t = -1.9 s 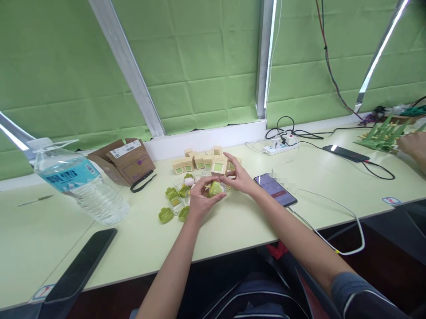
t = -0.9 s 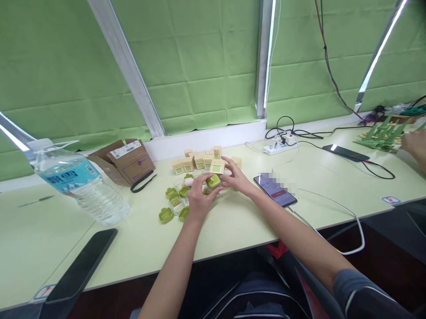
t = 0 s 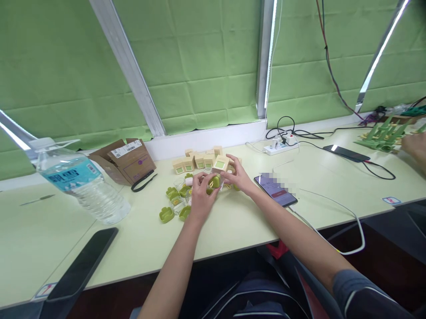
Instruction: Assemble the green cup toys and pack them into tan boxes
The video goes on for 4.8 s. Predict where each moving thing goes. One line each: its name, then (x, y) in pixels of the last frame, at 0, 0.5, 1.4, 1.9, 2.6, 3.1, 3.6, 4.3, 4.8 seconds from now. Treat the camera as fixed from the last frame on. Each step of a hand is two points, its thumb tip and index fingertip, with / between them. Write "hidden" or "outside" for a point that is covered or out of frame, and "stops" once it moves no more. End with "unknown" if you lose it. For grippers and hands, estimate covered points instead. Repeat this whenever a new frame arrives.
left hand: (218, 186)/(215, 175) (212, 186)/(218, 175) (214, 182)/(204, 170) (216, 185)/(210, 172) (221, 187)/(218, 173) (218, 184)/(208, 175) (220, 186)/(211, 177) (219, 187)/(217, 171) (217, 185)/(208, 172)

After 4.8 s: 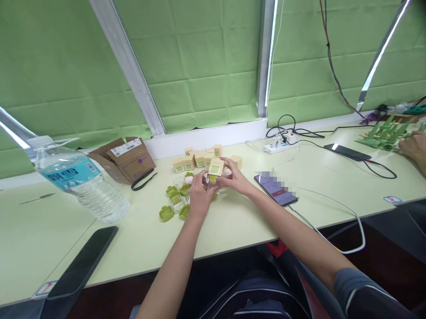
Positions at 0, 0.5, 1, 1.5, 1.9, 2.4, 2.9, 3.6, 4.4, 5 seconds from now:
tan box with green label: (216, 168) (213, 173) (213, 178) (215, 183) (215, 183) (213, 183) (211, 181) (212, 181) stops
left hand: (217, 184)/(209, 171) (214, 182)/(209, 172) (215, 181)/(213, 173) (212, 177)/(215, 172) (213, 178)/(212, 170) (213, 176)/(211, 172) (213, 177)/(212, 169) (204, 174)/(212, 169) (217, 180)/(216, 172) (217, 179)/(216, 173)
right hand: (218, 179)/(220, 157) (216, 183)/(216, 161) (216, 186)/(214, 164) (215, 180)/(214, 168) (216, 182)/(213, 167) (220, 175)/(215, 166) (216, 182)/(215, 175) (218, 176)/(217, 175) (216, 177)/(211, 169) (216, 178)/(212, 171)

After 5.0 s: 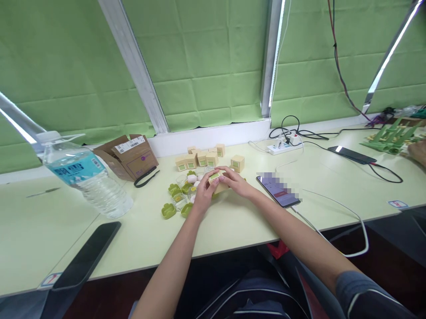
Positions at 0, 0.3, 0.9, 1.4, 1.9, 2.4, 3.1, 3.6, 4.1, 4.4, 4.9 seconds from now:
tan box with green label: (216, 179) (216, 179) (217, 179) (216, 177) (229, 166) (222, 155) (225, 161) stops
left hand: (219, 178)/(219, 172) (219, 179)/(219, 172) (219, 178)/(219, 171) (226, 185)/(211, 168) (218, 181)/(213, 170) (227, 194)/(232, 194) (227, 195)/(233, 196) (226, 195)/(233, 196) (229, 201)/(236, 204) stops
right hand: (219, 177)/(214, 170) (219, 177)/(215, 171) (219, 176)/(215, 171) (218, 177)/(212, 172) (225, 171)/(229, 155) (221, 159)/(221, 146) (225, 148)/(222, 144) (225, 177)/(220, 178) (231, 182)/(230, 182) (232, 183)/(231, 182) (233, 186)/(229, 185)

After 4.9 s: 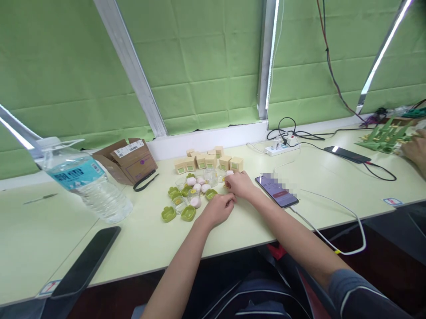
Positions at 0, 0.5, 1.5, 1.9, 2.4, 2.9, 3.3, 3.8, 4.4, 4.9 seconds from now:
green plastic cup: hidden hidden (236, 193) (223, 182) (214, 178) (213, 179) (216, 179) (217, 179) (219, 179) (218, 174)
tiny yellow adhesive dot: (226, 178) (226, 176) (227, 170) (229, 165) (221, 174) (217, 178) hidden hidden hidden hidden
left hand: (230, 202)/(237, 205) (235, 200)/(237, 191) (239, 200)/(234, 190) (227, 187)/(221, 177) (218, 182)/(213, 171) (218, 182)/(213, 171) (218, 185)/(216, 169) (223, 185)/(217, 172) (225, 187)/(220, 173) (215, 174)/(216, 174)
right hand: (232, 188)/(228, 187) (230, 179)/(224, 178) (227, 173)/(224, 170) (227, 168)/(227, 162) (221, 175)/(223, 174) (218, 179)/(215, 178) (220, 180)/(215, 179) (220, 179)/(218, 180) (220, 180)/(220, 181) (220, 177)/(218, 175)

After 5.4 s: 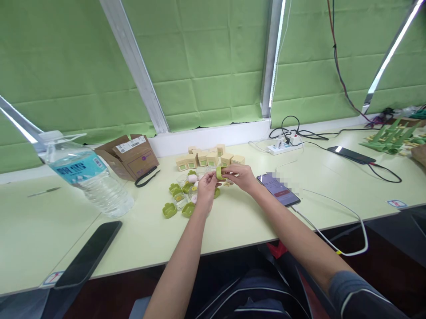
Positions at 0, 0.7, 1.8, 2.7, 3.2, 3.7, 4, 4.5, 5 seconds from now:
right hand: (223, 174)/(220, 175) (222, 176)/(218, 177) (225, 172)/(229, 179) (224, 172)/(229, 179) (223, 173)/(229, 180) (226, 173)/(229, 181) (225, 171)/(226, 180) (231, 180)/(228, 176) (233, 181)/(228, 173)

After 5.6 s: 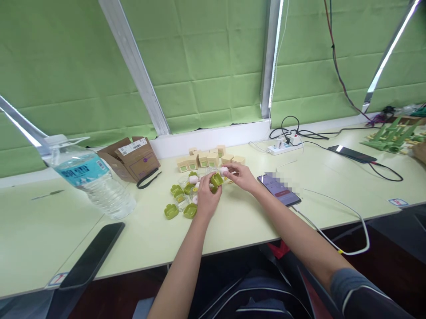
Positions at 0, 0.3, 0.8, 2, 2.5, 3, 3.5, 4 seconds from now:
pale pink toy ball: (224, 170) (223, 172) (221, 176) (219, 178) (220, 176) (220, 181) stops
left hand: (218, 186)/(217, 173) (217, 186)/(215, 173) (217, 187)/(215, 174) (223, 185)/(217, 174) (216, 181)/(216, 173) (216, 180)/(217, 175) stops
right hand: (223, 173)/(221, 167) (222, 174)/(220, 169) (220, 178)/(219, 173) (219, 181)/(216, 174) (219, 180)/(218, 174) (219, 184)/(215, 178) stops

